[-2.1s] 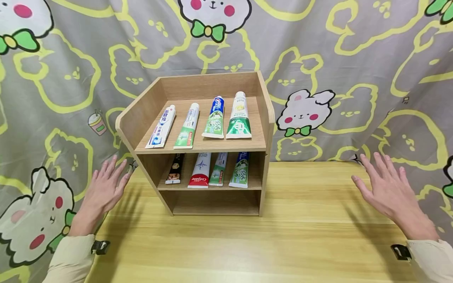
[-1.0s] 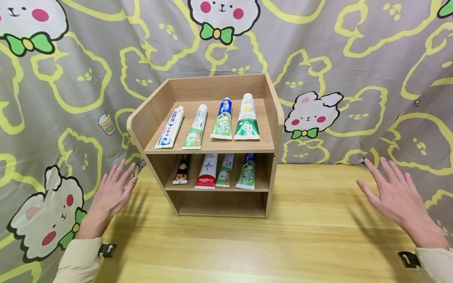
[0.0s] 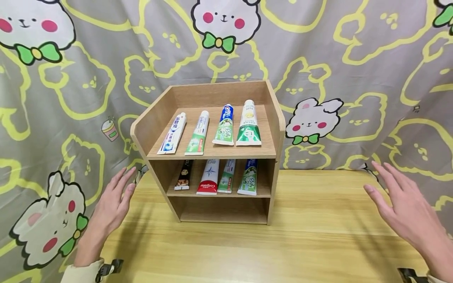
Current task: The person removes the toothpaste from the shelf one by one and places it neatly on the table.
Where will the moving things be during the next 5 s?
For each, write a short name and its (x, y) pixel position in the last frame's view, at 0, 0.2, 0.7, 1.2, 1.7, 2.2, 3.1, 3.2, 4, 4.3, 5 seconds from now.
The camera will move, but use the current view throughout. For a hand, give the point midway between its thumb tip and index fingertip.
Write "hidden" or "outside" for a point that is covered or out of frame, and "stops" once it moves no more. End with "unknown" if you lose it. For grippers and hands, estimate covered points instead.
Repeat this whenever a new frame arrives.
left hand: (132, 178) (130, 173) (119, 159) (119, 137) (126, 121) (133, 117) (137, 116) stops
right hand: (374, 174) (371, 172) (353, 166) (329, 155) (293, 143) (268, 136) (229, 125) (228, 124) (234, 120) stops

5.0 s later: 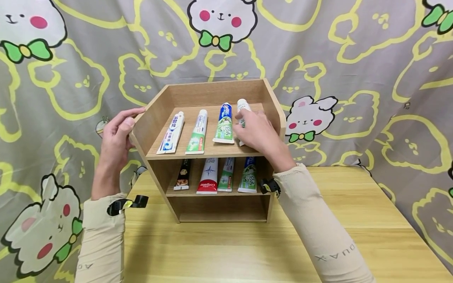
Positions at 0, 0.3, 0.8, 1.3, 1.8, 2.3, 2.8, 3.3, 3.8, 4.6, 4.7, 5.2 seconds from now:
white and green toothpaste tube: (243, 120) (242, 120) (243, 116) (241, 115) (236, 117) (239, 121) (245, 123) (257, 134) (275, 142) (304, 151) (306, 151) (310, 154)
right hand: (236, 120) (237, 119) (237, 116) (239, 112) (238, 115) (237, 126) (247, 134) (261, 146) (281, 158) (309, 166) (312, 165) (315, 163)

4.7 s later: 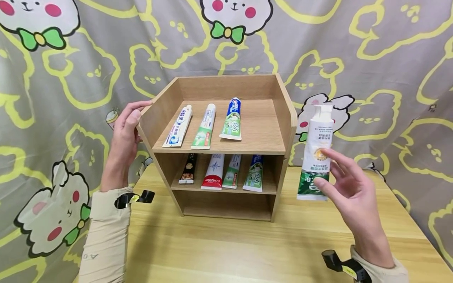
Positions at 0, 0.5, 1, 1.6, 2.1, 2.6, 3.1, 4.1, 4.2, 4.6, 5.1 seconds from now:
white and green toothpaste tube: (317, 153) (324, 154) (326, 156) (321, 161) (314, 165) (311, 171) (304, 177) (299, 186) stops
right hand: (322, 168) (326, 166) (324, 164) (321, 165) (314, 168) (309, 172) (304, 180) (297, 188) (297, 188) (297, 190) (299, 192)

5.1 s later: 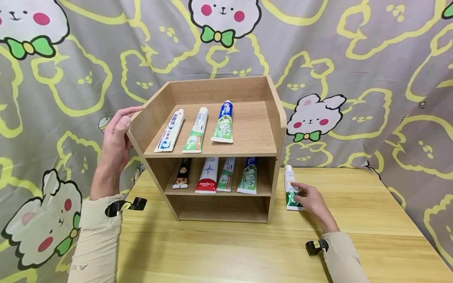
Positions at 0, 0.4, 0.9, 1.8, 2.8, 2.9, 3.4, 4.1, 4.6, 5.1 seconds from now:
right hand: (294, 192) (295, 192) (296, 185) (305, 169) (297, 177) (294, 177) (264, 167) (231, 134) (221, 124) (215, 122)

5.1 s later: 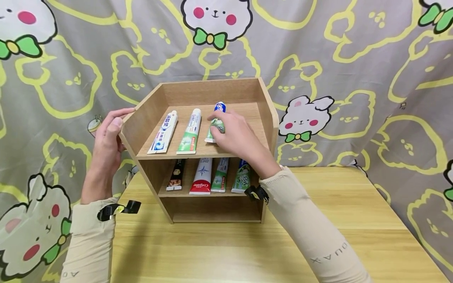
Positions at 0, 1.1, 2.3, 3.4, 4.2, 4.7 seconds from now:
blue and green Crest toothpaste tube: (217, 123) (220, 121) (224, 116) (238, 124) (255, 133) (279, 139)
right hand: (209, 123) (214, 123) (220, 125) (237, 142) (256, 157) (282, 165)

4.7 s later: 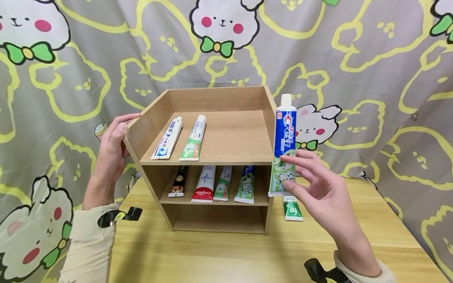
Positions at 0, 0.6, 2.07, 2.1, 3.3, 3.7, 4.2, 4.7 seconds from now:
blue and green Crest toothpaste tube: (284, 147) (308, 154) (316, 169) (315, 169) (312, 183) (309, 187) (309, 193) (308, 195)
right hand: (286, 174) (310, 179) (320, 179) (320, 180) (318, 189) (315, 192) (314, 198) (313, 200)

